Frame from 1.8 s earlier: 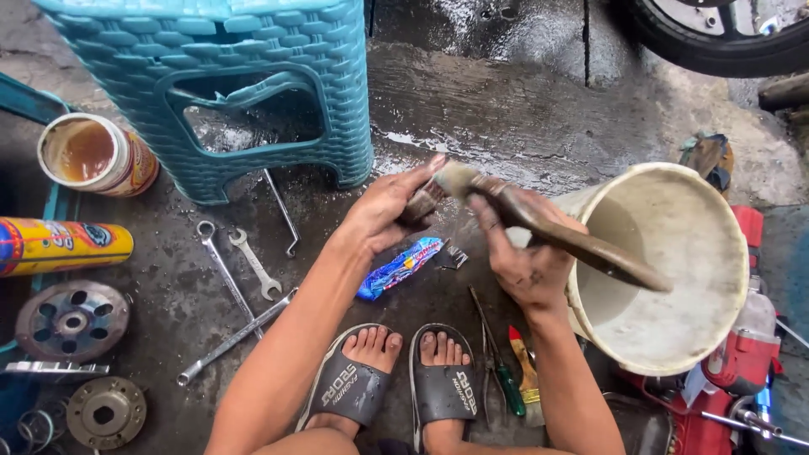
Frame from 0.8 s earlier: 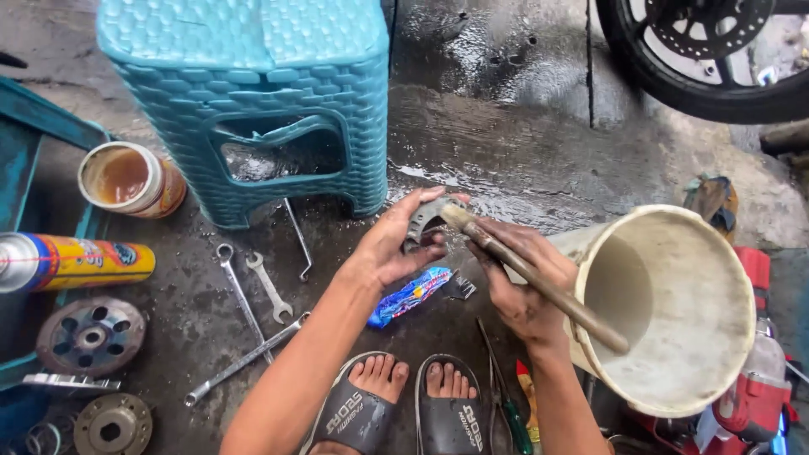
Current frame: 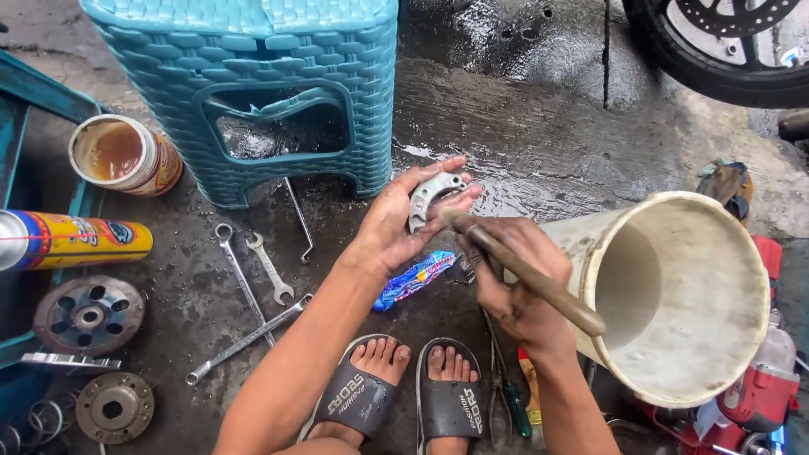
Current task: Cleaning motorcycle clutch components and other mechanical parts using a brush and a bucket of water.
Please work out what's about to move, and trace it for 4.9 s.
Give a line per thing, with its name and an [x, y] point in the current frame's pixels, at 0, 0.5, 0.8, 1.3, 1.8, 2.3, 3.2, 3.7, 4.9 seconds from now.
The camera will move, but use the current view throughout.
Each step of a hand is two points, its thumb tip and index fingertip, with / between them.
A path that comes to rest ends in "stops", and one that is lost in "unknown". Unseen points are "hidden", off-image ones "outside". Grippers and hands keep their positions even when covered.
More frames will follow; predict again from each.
wooden-handled cleaning brush: [518, 268] [508, 271] [519, 285] [521, 261] [528, 269] [539, 269] [522, 273] [524, 257] [580, 264]
curved metal clutch shoe: [430, 195] [422, 188] [425, 187] [429, 193] [429, 199] [433, 212] [421, 213] [428, 204] [451, 207]
left hand: [437, 170]/[462, 158] [426, 162]/[448, 142] [427, 159]/[453, 144] [430, 172]/[453, 162] [430, 168]/[454, 161] [448, 162]/[465, 182] [454, 182]/[464, 187] [425, 146]/[446, 153] [444, 232]/[478, 176]
right hand: [461, 242]/[464, 239] [452, 243]/[455, 234] [464, 253]/[460, 243] [468, 238]/[465, 231] [479, 229]/[480, 221] [496, 231]/[493, 223] [467, 253]/[474, 237] [486, 227]/[485, 199] [504, 221]/[515, 213]

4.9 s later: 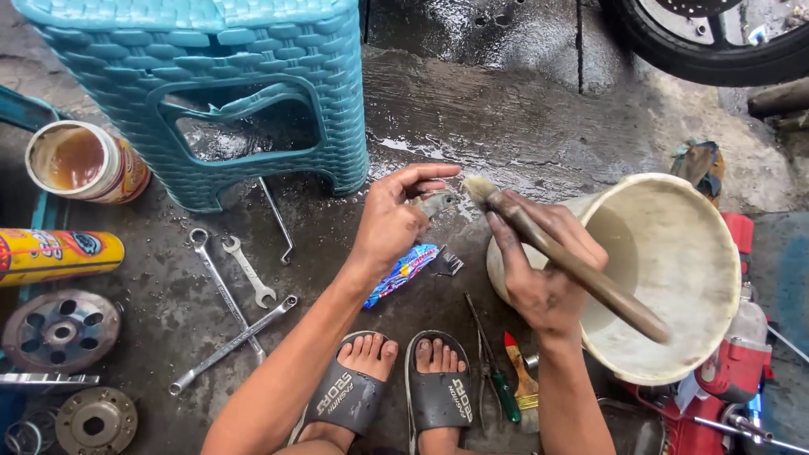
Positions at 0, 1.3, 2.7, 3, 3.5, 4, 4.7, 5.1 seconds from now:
wooden-handled cleaning brush: [560, 255] [533, 261] [546, 252] [534, 247] [479, 269] [458, 278] [491, 256] [510, 248]
curved metal clutch shoe: [432, 203] [425, 205] [422, 216] [423, 225] [421, 199] [415, 198] [405, 194] [408, 220]
left hand: [426, 229]/[458, 171] [418, 212]/[445, 158] [428, 165]/[445, 177] [433, 173]/[446, 183] [421, 165]/[428, 167] [414, 164]/[418, 170] [375, 147]/[416, 176] [416, 170]/[436, 200]
right hand: [484, 216]/[495, 207] [487, 231]/[480, 221] [465, 225]/[476, 219] [457, 217]/[470, 219] [446, 242]/[435, 238] [443, 253]/[425, 238] [438, 239]/[441, 233] [454, 229]/[463, 214]

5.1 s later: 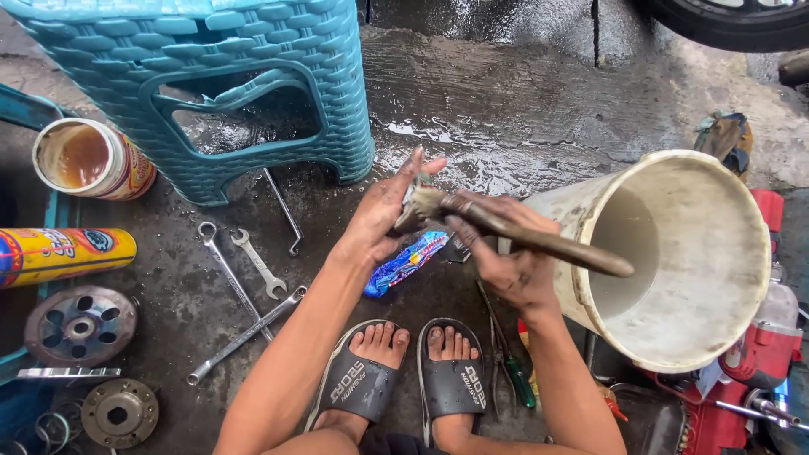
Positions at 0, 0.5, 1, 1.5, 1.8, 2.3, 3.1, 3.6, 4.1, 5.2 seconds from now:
wooden-handled cleaning brush: [516, 233] [484, 280] [459, 278] [467, 189] [445, 201] stops
curved metal clutch shoe: [410, 206] [416, 201] [414, 206] [383, 201] [397, 196] [680, 5] [528, 165] [507, 127] [514, 138] [521, 119]
left hand: [415, 154]/[439, 184] [413, 141]/[450, 186] [425, 146]/[451, 171] [377, 155]/[404, 174] [395, 148]/[425, 165] outside [517, 112]/[555, 128] [480, 88]/[509, 85] [514, 97]/[530, 97] [546, 163]/[519, 85]
right hand: [457, 214]/[466, 198] [434, 263]/[429, 252] [435, 252]/[433, 230] [437, 191]/[442, 192] [440, 208]/[447, 199] [645, 211]/[618, 224] [641, 153]/[639, 171] [655, 103]/[625, 123] [592, 222]/[586, 242] [635, 199]/[629, 216]

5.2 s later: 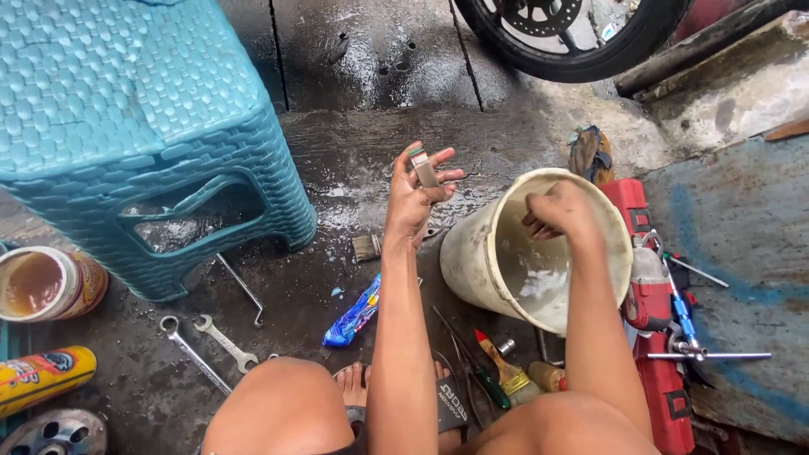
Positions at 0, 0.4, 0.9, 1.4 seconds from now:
curved metal clutch shoe: [423, 169] [413, 174] [409, 180] [420, 191]
left hand: [450, 198]/[415, 146] [441, 177]/[415, 152] [442, 174]/[409, 162] [372, 148]/[402, 159]
right hand: [523, 209]/[525, 223] [516, 204]/[515, 217] [469, 147]/[460, 159] [519, 223]/[518, 236]

